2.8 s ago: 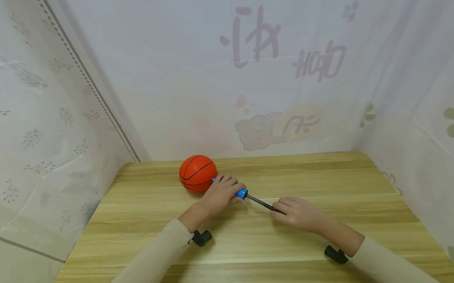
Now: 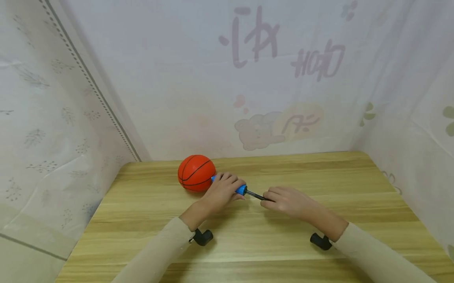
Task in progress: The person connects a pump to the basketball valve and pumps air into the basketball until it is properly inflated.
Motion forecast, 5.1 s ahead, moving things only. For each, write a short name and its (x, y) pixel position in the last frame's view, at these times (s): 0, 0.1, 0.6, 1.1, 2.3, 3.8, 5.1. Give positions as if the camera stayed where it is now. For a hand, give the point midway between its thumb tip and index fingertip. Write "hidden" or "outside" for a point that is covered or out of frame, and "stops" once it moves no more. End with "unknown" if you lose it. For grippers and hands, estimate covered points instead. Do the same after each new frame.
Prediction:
right hand: (260, 204) (255, 203) (247, 200) (267, 213) (251, 204) (268, 211) (257, 206)

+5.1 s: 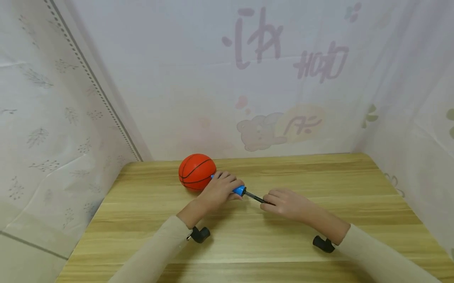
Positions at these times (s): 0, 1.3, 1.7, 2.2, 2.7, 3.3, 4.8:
right hand: (259, 208) (249, 198) (248, 198) (269, 209) (269, 207) (248, 197) (261, 204)

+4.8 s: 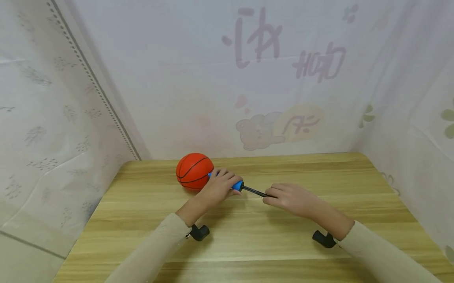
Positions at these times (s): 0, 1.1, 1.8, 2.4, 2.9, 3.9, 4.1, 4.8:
right hand: (261, 202) (257, 203) (268, 207) (246, 196) (249, 196) (257, 199) (250, 196) (249, 198)

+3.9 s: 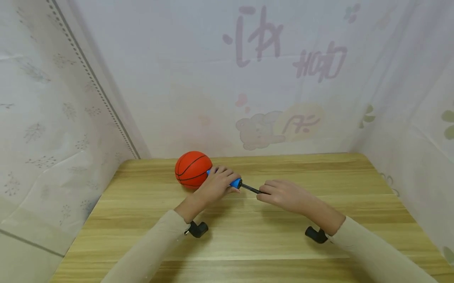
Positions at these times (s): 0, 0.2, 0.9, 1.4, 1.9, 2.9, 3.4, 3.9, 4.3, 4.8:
right hand: (256, 199) (249, 196) (249, 198) (269, 209) (253, 198) (262, 206) (264, 205) (248, 197) (241, 195) (264, 207)

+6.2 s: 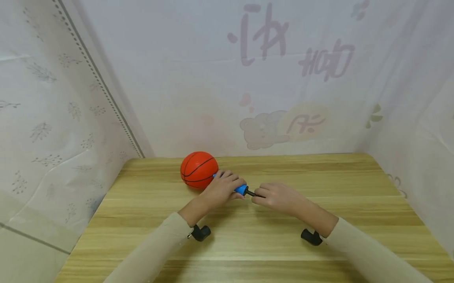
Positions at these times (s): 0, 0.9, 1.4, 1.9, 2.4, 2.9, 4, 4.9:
small orange basketball: (199, 170) (199, 170) (199, 170) (199, 170) (204, 182) (209, 191) (213, 189) (213, 189)
blue hand pump: (240, 189) (239, 187) (240, 186) (241, 184) (249, 186) (255, 190) stops
left hand: (239, 193) (239, 191) (242, 192) (243, 190) (252, 188) (237, 182) (223, 185) (223, 185)
right hand: (250, 199) (270, 208) (251, 198) (253, 194) (266, 192) (272, 194) (268, 195) (228, 193)

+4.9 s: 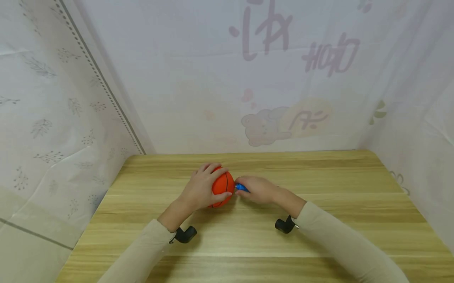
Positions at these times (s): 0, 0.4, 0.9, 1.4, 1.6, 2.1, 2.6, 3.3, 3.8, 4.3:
right hand: (229, 191) (229, 191) (233, 192) (233, 192) (233, 192) (235, 193) (236, 193) (237, 194) stops

